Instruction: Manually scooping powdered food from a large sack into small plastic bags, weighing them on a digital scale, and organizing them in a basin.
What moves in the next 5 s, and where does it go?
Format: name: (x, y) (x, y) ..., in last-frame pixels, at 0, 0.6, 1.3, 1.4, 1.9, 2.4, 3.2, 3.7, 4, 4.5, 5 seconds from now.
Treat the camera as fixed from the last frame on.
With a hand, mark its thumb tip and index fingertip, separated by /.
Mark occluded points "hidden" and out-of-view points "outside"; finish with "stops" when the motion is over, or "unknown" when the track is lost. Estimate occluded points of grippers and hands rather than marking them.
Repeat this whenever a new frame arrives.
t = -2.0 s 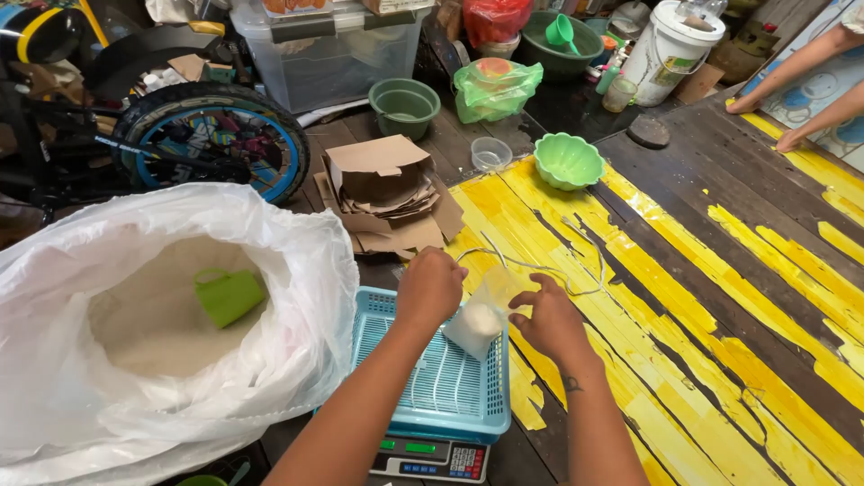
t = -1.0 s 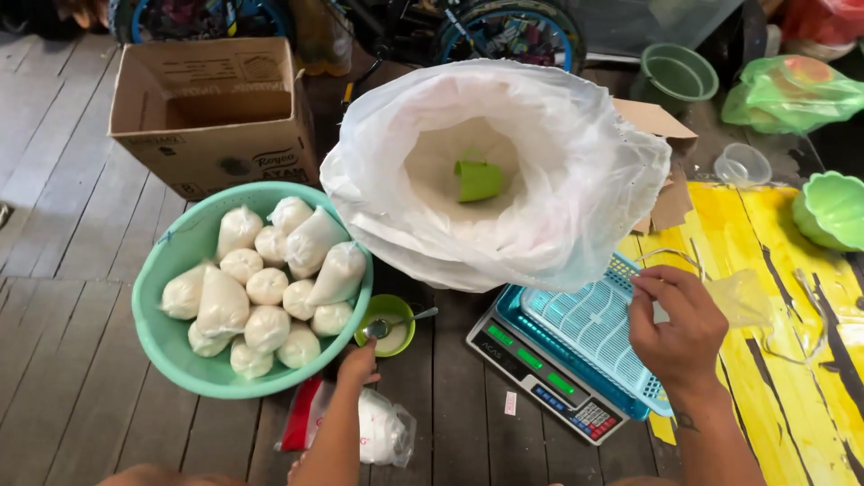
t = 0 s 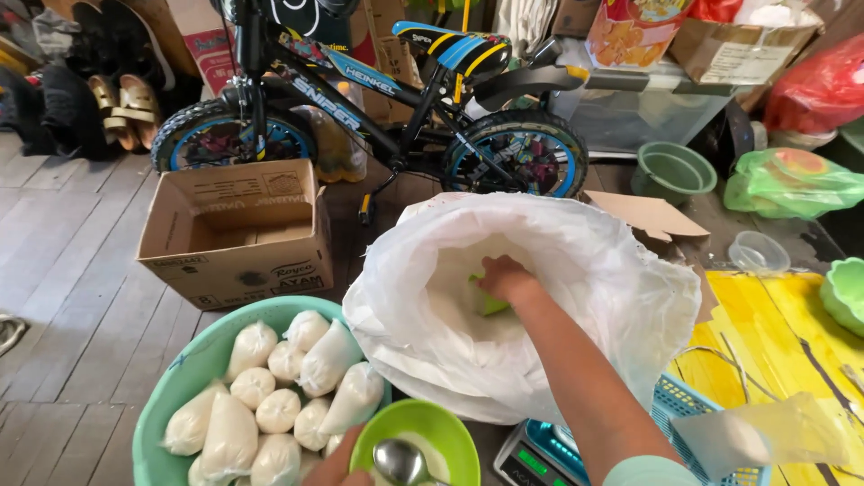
small green bowl: (416, 450) (418, 365) (480, 336) (485, 337) (478, 333) (446, 341) (420, 398) (572, 463) (706, 462) (759, 449) (793, 448)
metal spoon: (421, 474) (450, 377) (510, 347) (518, 343) (509, 338) (509, 349) (489, 407) (648, 482) (792, 485) outside outside
green plastic cup: (489, 294) (472, 290) (534, 270) (530, 266) (513, 261) (533, 279) (482, 282) stops
left hand: (360, 457)/(382, 417) (376, 349)/(395, 347) (442, 320)/(450, 330) (448, 318)/(455, 328) (438, 320)/(448, 327) (402, 334)/(414, 340) (384, 400)/(402, 380) (542, 459)/(542, 442) (681, 457)/(648, 424) (728, 442)/(688, 421) (762, 437)/(719, 419)
right hand: (475, 279)/(487, 271) (475, 282)/(492, 294) (557, 284)/(571, 292) (535, 305)/(555, 300) (519, 327)/(547, 331) (547, 278)/(567, 298) (692, 471)/(685, 450) outside/(744, 463) outside/(802, 446) outside outside

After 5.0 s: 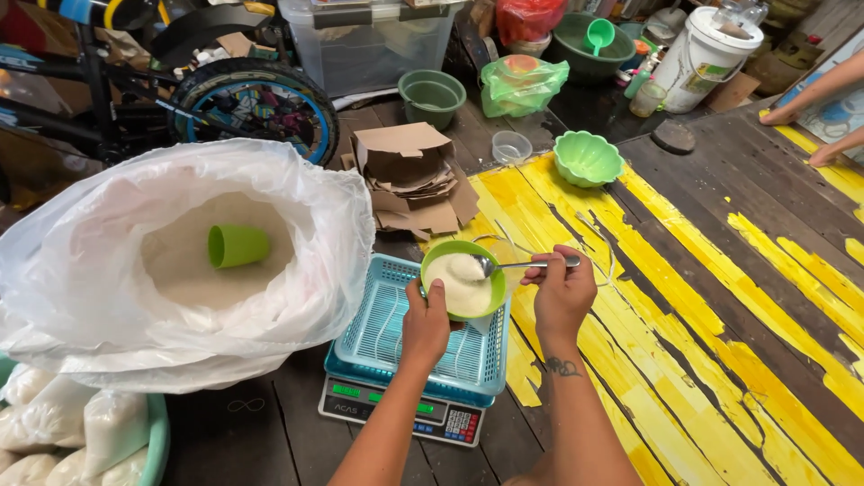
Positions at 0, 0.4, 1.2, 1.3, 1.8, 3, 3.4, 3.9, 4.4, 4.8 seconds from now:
small green bowl: (463, 281) (467, 271) (452, 279) (448, 277) (434, 265) (447, 265) (469, 263) (460, 267) (451, 266) (453, 264)
metal spoon: (516, 265) (524, 258) (554, 257) (543, 260) (552, 246) (505, 251) (524, 252) (557, 257) (544, 242) (492, 256)
left hand: (436, 282)/(427, 282) (443, 271)/(433, 273) (428, 281)/(417, 281) (424, 280)/(413, 280) (405, 261)/(400, 262) (424, 256)/(420, 261) (443, 258)/(435, 262) (433, 264)/(426, 268) (420, 262)/(416, 264) (423, 258)/(420, 261)
right hand: (555, 256)/(553, 249) (564, 252)/(562, 244) (591, 257)/(590, 249) (567, 255)/(561, 249) (596, 247)/(596, 239) (542, 244)/(538, 237) (564, 245)/(561, 238) (594, 257)/(592, 249) (590, 246)/(587, 238) (522, 248)/(515, 246)

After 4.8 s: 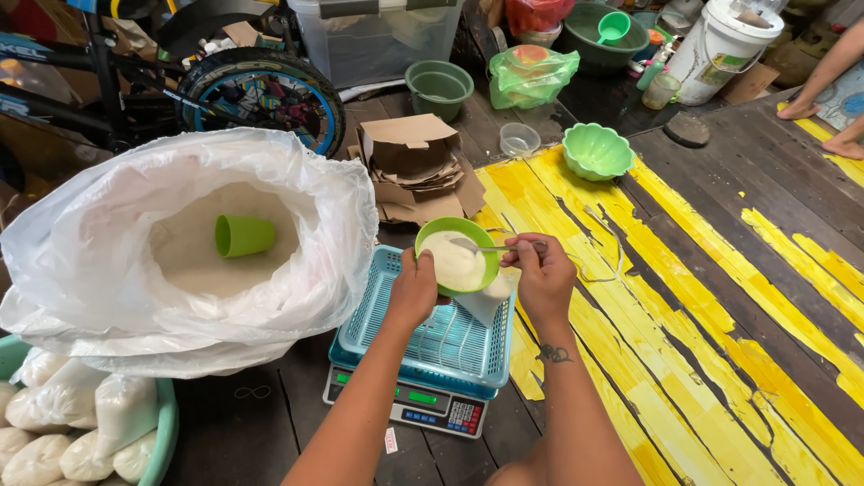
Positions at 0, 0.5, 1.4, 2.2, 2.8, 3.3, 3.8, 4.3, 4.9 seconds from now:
small green bowl: (456, 257) (458, 255) (459, 245) (447, 246) (443, 252) (472, 253) (464, 253) (439, 242) (438, 248)
metal spoon: (495, 248) (513, 245) (542, 257) (516, 232) (482, 245) (526, 244) (556, 245) (535, 253) (500, 239)
left hand: (426, 250)/(423, 253) (429, 250)/(426, 253) (427, 239)/(424, 244) (420, 236)/(417, 243) (418, 242)/(418, 247) (441, 246)/(440, 250) (433, 247)/(430, 251) (412, 232)/(411, 239) (412, 236)/(411, 245)
right hand: (526, 241)/(519, 239) (550, 240)/(547, 232) (573, 251)/(568, 247) (560, 229)/(557, 222) (504, 239)/(498, 235) (563, 238)/(561, 231) (594, 245)/(596, 238) (557, 247)/(549, 243) (545, 239)/(541, 232)

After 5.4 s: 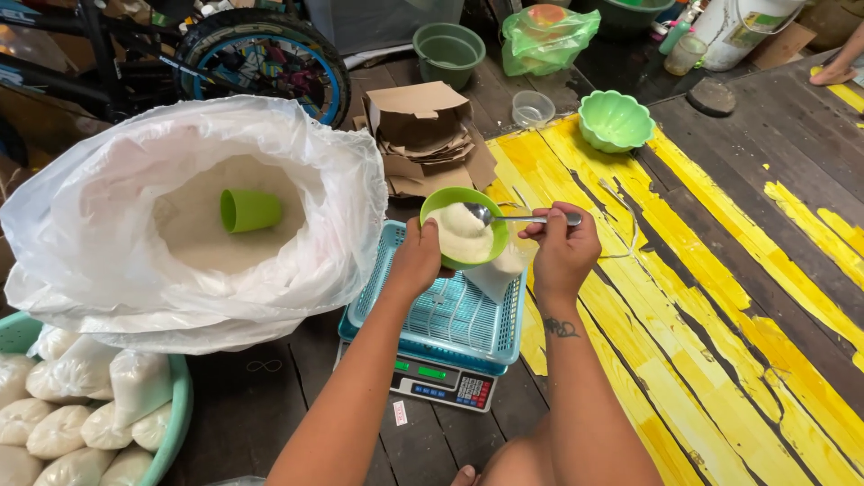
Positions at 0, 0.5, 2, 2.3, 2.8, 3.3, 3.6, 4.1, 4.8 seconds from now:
small green bowl: (463, 228) (480, 228) (444, 227) (444, 229) (452, 230) (452, 227) (452, 227) (472, 225) (462, 217)
metal spoon: (520, 219) (536, 218) (500, 218) (497, 216) (497, 223) (506, 219) (509, 217) (536, 218) (575, 229)
left hand: (437, 217)/(434, 224) (449, 220)/(446, 225) (419, 216)/(417, 222) (417, 219)/(417, 222) (425, 219)/(424, 224) (418, 219)/(422, 224) (422, 215)/(422, 222) (441, 215)/(440, 222) (437, 205)/(431, 215)
right hand: (556, 213)/(552, 205) (578, 214)/(578, 207) (543, 214)/(537, 205) (537, 215)/(530, 207) (529, 217)/(524, 209) (544, 213)/(539, 204) (546, 211)/(541, 202) (578, 214)/(578, 206) (616, 229)/(617, 221)

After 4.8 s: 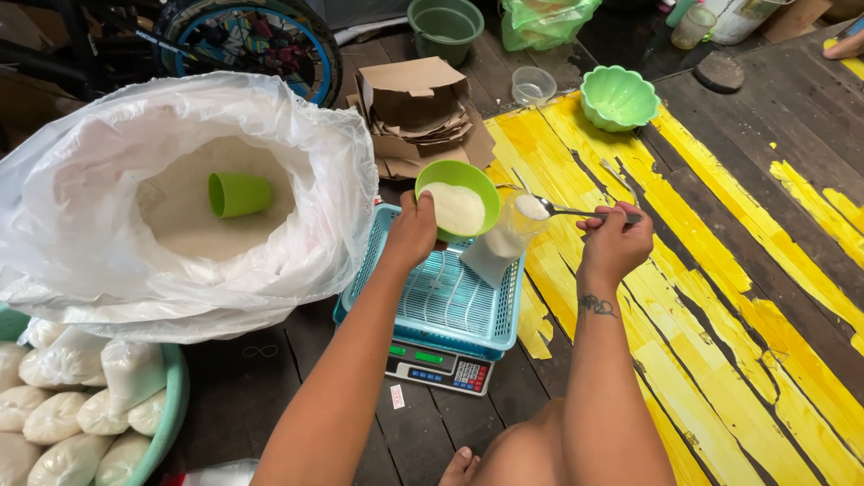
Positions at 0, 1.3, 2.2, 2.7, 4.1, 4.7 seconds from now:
small green bowl: (456, 200) (447, 222) (454, 214) (466, 213) (444, 202) (453, 208)
metal spoon: (574, 212) (502, 204) (511, 203) (530, 202) (533, 196) (496, 194)
left hand: (430, 187)/(424, 198) (421, 207)/(422, 209) (425, 198)/(424, 206) (433, 198)/(431, 204) (409, 193)/(410, 197) (421, 194)/(422, 201)
right hand: (616, 212)/(617, 203) (540, 199)/(533, 195) (553, 194)/(551, 187) (575, 194)/(574, 188) (585, 193)/(584, 189) (533, 196)/(524, 193)

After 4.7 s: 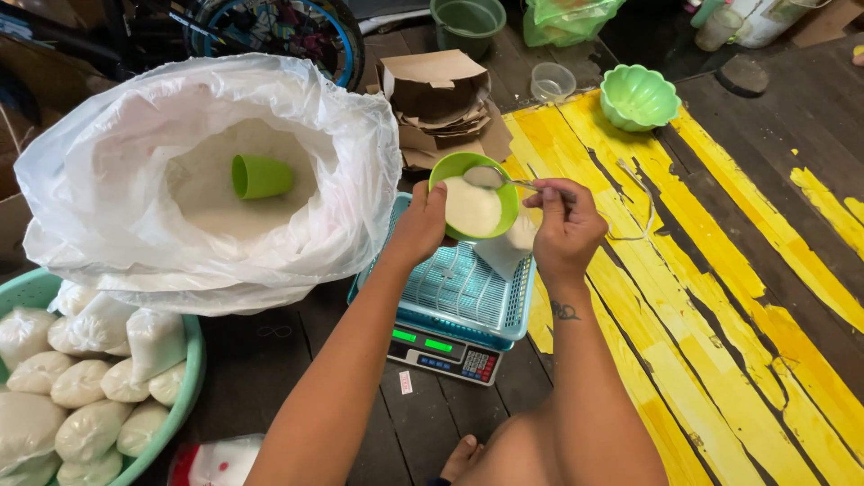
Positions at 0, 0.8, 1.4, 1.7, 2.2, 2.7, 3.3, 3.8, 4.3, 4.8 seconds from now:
small green bowl: (473, 196) (493, 197) (488, 197) (471, 187) (471, 188) (472, 192) (477, 191) (499, 195) (488, 194) (476, 176)
metal spoon: (517, 182) (551, 194) (599, 199) (563, 208) (536, 182) (532, 179) (527, 189) (559, 191) (596, 203) (577, 209)
left hand: (443, 180)/(442, 189) (463, 184)/(460, 193) (460, 185)/(452, 191) (443, 174)/(435, 183) (441, 174)/(438, 182) (441, 177)/(439, 183) (450, 174)/(445, 185) (472, 180)/(466, 189) (460, 180)/(453, 188) (445, 161)/(439, 172)
right hand: (554, 186)/(545, 182) (595, 188)/(593, 180) (643, 201)/(647, 194) (586, 201)/(578, 199) (580, 183)/(577, 176) (572, 182)/(567, 174) (568, 185)/(566, 179) (602, 189)/(602, 180) (642, 203)/(643, 197) (615, 205)/(610, 198)

